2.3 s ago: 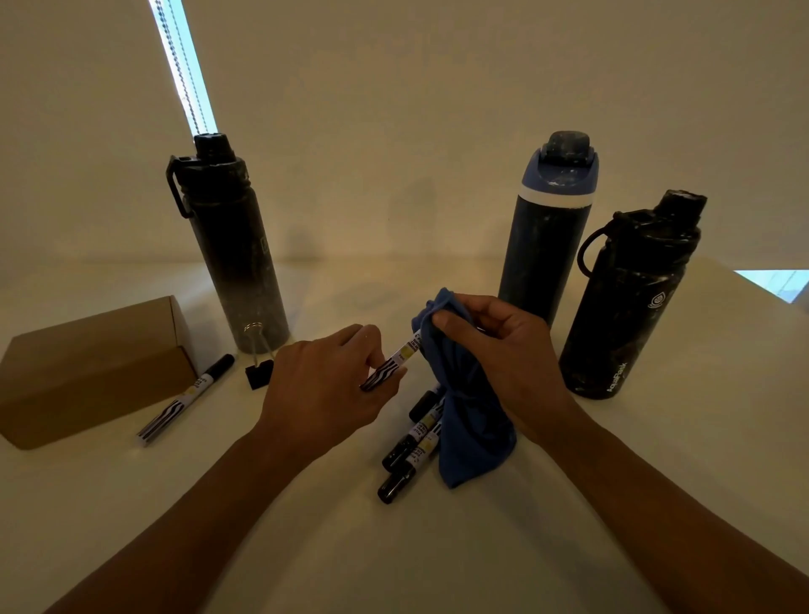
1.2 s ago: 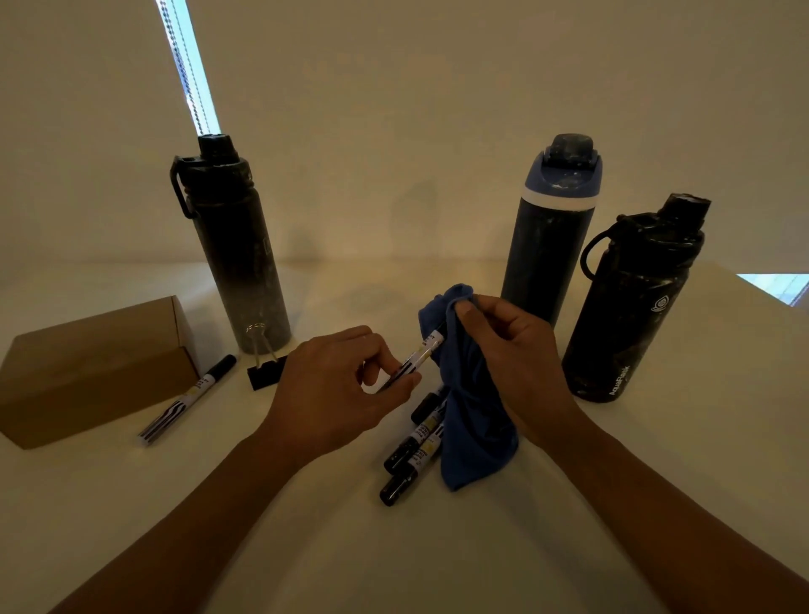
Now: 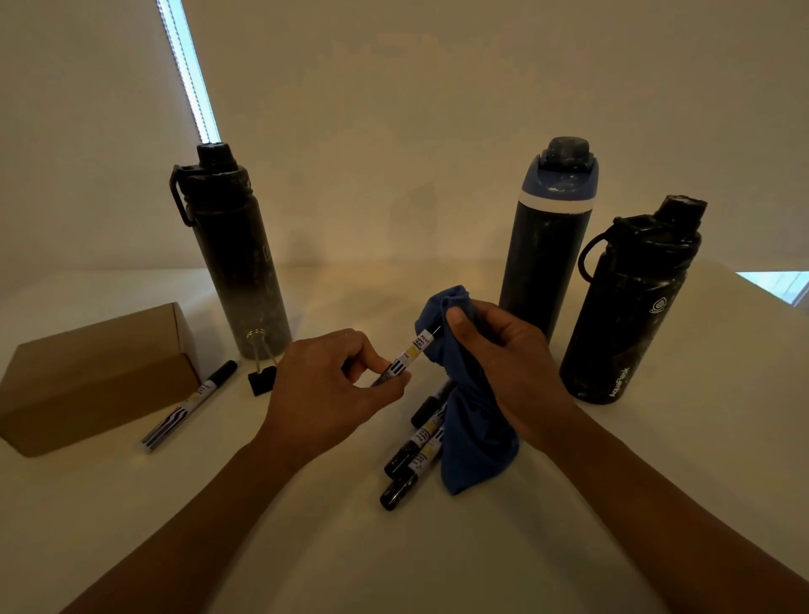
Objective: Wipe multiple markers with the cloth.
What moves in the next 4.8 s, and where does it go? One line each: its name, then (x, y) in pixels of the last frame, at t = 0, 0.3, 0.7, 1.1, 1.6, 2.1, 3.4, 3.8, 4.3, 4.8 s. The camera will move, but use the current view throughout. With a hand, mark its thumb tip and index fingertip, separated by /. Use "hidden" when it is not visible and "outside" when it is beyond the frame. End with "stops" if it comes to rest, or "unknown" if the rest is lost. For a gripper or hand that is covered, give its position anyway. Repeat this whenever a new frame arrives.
black-capped marker with striped label: (412, 352) (420, 361) (418, 363) (421, 356) (431, 336) (434, 343) (405, 359) (385, 336) (344, 316) (227, 337)
blue cloth: (473, 398) (473, 396) (474, 398) (475, 398) (475, 390) (466, 388) (455, 443) (456, 436) (456, 433) (457, 429)
left hand: (408, 372)/(382, 373) (417, 386)/(395, 391) (414, 385)/(393, 390) (416, 382)/(389, 383) (414, 373)/(393, 374) (428, 394)/(416, 398) (377, 325)/(374, 339) (337, 305)/(344, 311) (297, 289)/(309, 280) (201, 274)/(204, 266)
right hand: (455, 314)/(444, 303) (463, 309)/(451, 308) (460, 310)/(453, 303) (465, 303)/(454, 309) (468, 299)/(458, 300) (465, 299)/(442, 309) (399, 358)/(401, 355) (411, 351)/(411, 352) (423, 351)/(426, 359) (421, 357)/(427, 366)

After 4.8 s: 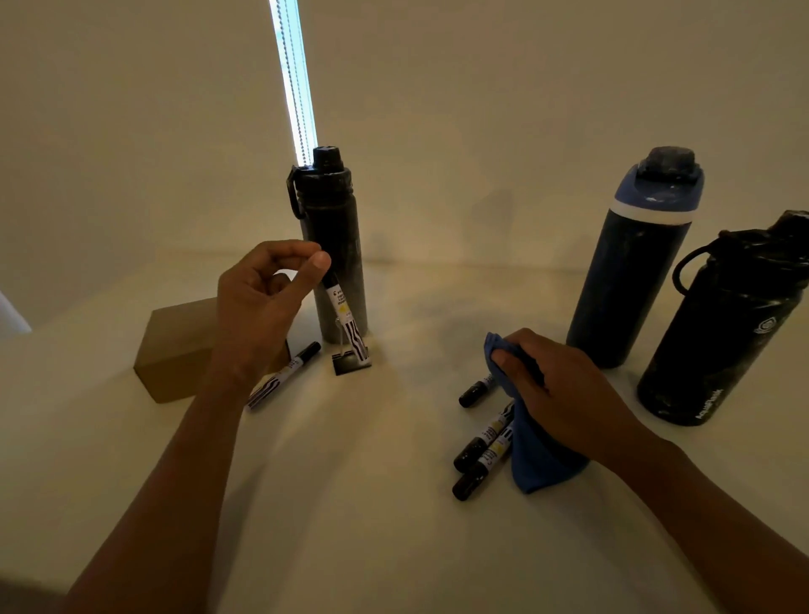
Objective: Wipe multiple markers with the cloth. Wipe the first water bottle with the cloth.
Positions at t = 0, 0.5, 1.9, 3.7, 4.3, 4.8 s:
black-capped marker with striped label: (344, 314) (279, 367) (300, 369) stops
blue cloth: (530, 428) (529, 429) (536, 416) (533, 400) (533, 401) (521, 383)
black-to-grey gradient water bottle: (336, 247) (336, 247) (336, 247) (409, 266) (398, 272) (395, 275)
left hand: (313, 260)/(314, 254) (330, 319)/(325, 314) (350, 309)/(330, 318) (379, 254)/(378, 247) (354, 247)/(363, 245) (349, 245)/(355, 242)
right hand: (499, 355)/(503, 365) (498, 352)/(505, 360) (516, 334)/(516, 342) (535, 325)/(519, 310) (670, 296)/(666, 249) (523, 331)/(511, 301)

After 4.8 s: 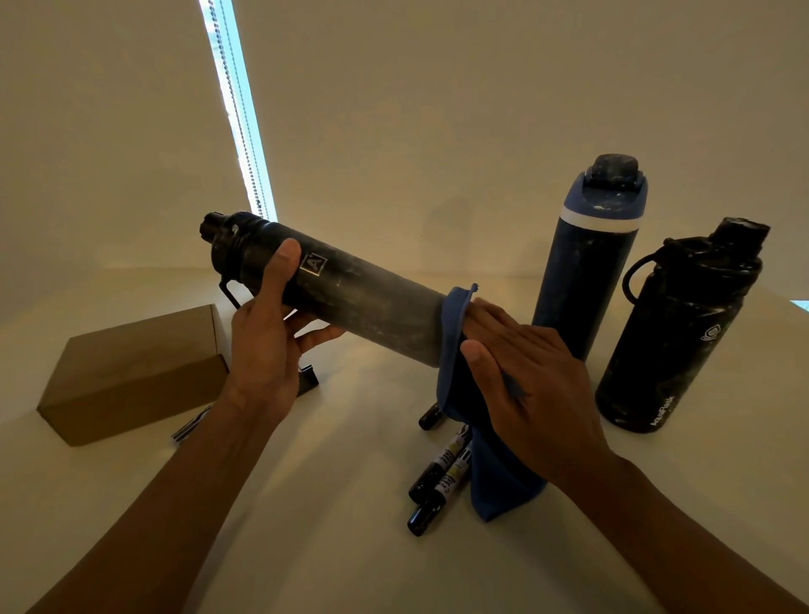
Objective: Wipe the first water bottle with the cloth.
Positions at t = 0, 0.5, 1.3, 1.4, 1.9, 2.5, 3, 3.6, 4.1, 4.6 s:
blue cloth: (475, 405) (461, 409) (454, 388) (454, 383) (429, 363) (395, 387) (413, 391) (384, 384) (467, 450) (444, 409)
black-to-grey gradient water bottle: (341, 291) (334, 289) (339, 295) (327, 291) (322, 297) (337, 327) (349, 328) (358, 348) (362, 356) (353, 350)
left hand: (288, 261)/(296, 257) (281, 258)/(290, 256) (295, 260)/(304, 262) (278, 255)/(287, 257) (275, 253)/(291, 261) (283, 244)/(325, 261) (313, 248)/(357, 275) (326, 270)/(368, 290) (338, 286)/(385, 293) (329, 267)/(378, 293)
right hand: (475, 349)/(462, 317) (467, 370)/(456, 349) (419, 379)/(436, 328) (440, 368)/(434, 322) (437, 374)/(425, 324) (409, 403)/(385, 337) (397, 434)/(384, 397) (422, 438)/(379, 352) (437, 373)/(402, 299) (436, 488)/(342, 441)

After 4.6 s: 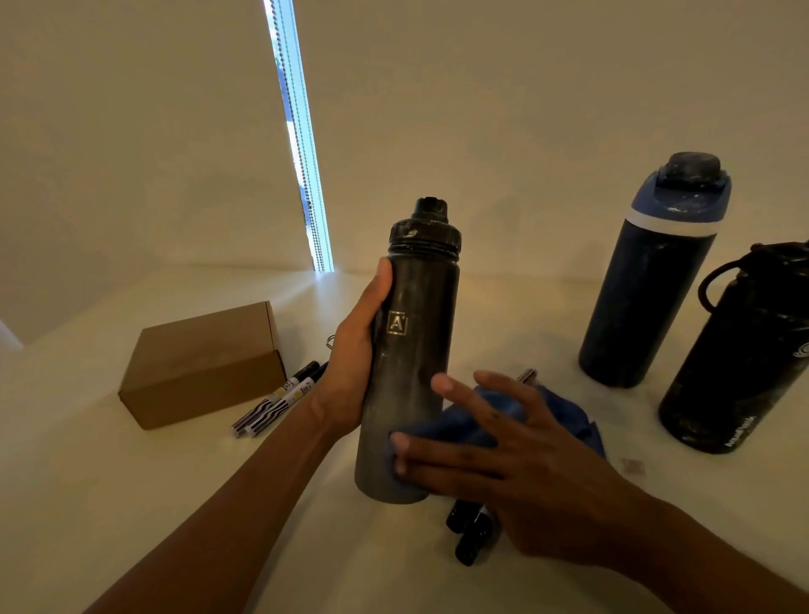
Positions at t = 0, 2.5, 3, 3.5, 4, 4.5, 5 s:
blue cloth: (499, 415) (532, 490) (522, 456) (531, 477) (539, 497) (543, 489) (495, 424)
black-to-grey gradient water bottle: (410, 352) (416, 357) (423, 361) (417, 343) (399, 337) (400, 336) (393, 338)
left hand: (390, 268)/(433, 295) (393, 275)/(407, 273) (388, 269)/(425, 267) (386, 259)/(411, 246) (362, 251)/(390, 249) (363, 254)/(395, 253) (355, 256)/(403, 272)
right hand: (487, 496)/(399, 442) (448, 423)/(397, 387) (501, 336)/(459, 303) unknown

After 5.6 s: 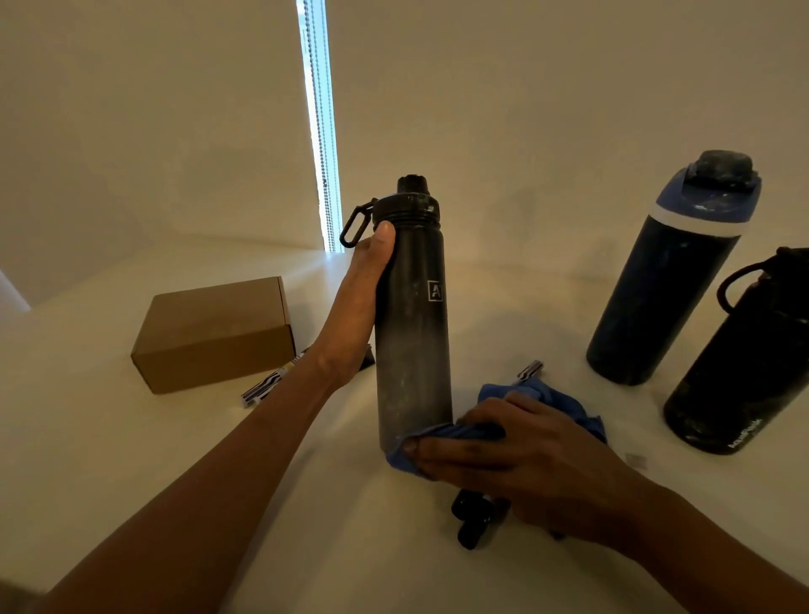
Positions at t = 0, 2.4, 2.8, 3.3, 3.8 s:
blue cloth: (506, 405) (493, 408) (505, 438) (516, 459) (489, 417)
black-to-grey gradient water bottle: (412, 324) (418, 325) (421, 325) (425, 325) (429, 324)
left hand: (389, 229)/(414, 246) (375, 241)/(405, 246) (381, 241)/(408, 239) (384, 242)/(399, 237) (393, 238)/(401, 231)
right hand: (495, 503)/(416, 447) (468, 508)/(428, 470) (455, 393)/(429, 354) (494, 453)/(437, 395) (509, 499)/(425, 424)

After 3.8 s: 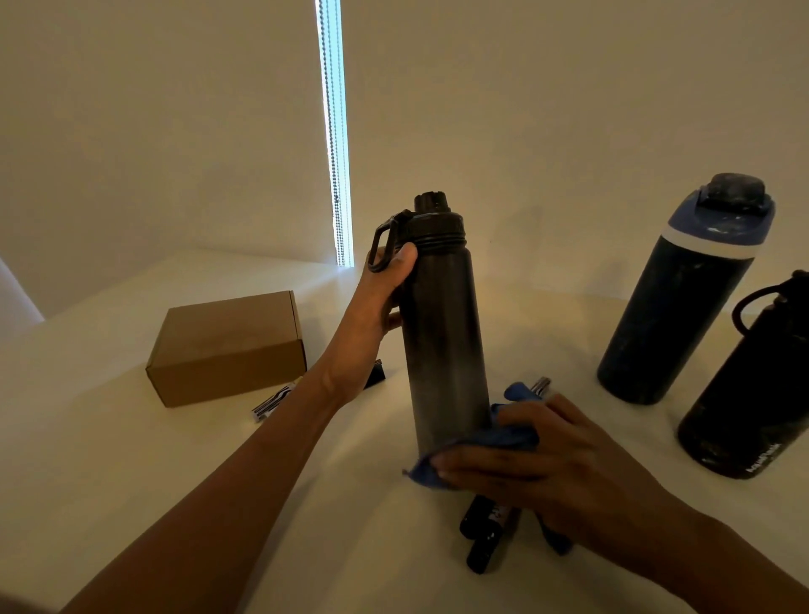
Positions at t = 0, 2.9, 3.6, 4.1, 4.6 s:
blue cloth: (503, 437) (505, 414) (561, 415) (552, 453) (514, 398)
black-to-grey gradient water bottle: (442, 342) (454, 343) (465, 345) stops
left hand: (409, 258)/(415, 249) (418, 257)/(424, 242) (419, 264)/(439, 256) (431, 266)/(433, 267) (425, 261)/(424, 277)
right hand: (523, 522)/(440, 444) (517, 477)/(473, 459) (541, 293)/(495, 275) (533, 399)/(484, 375) (552, 481)/(476, 408)

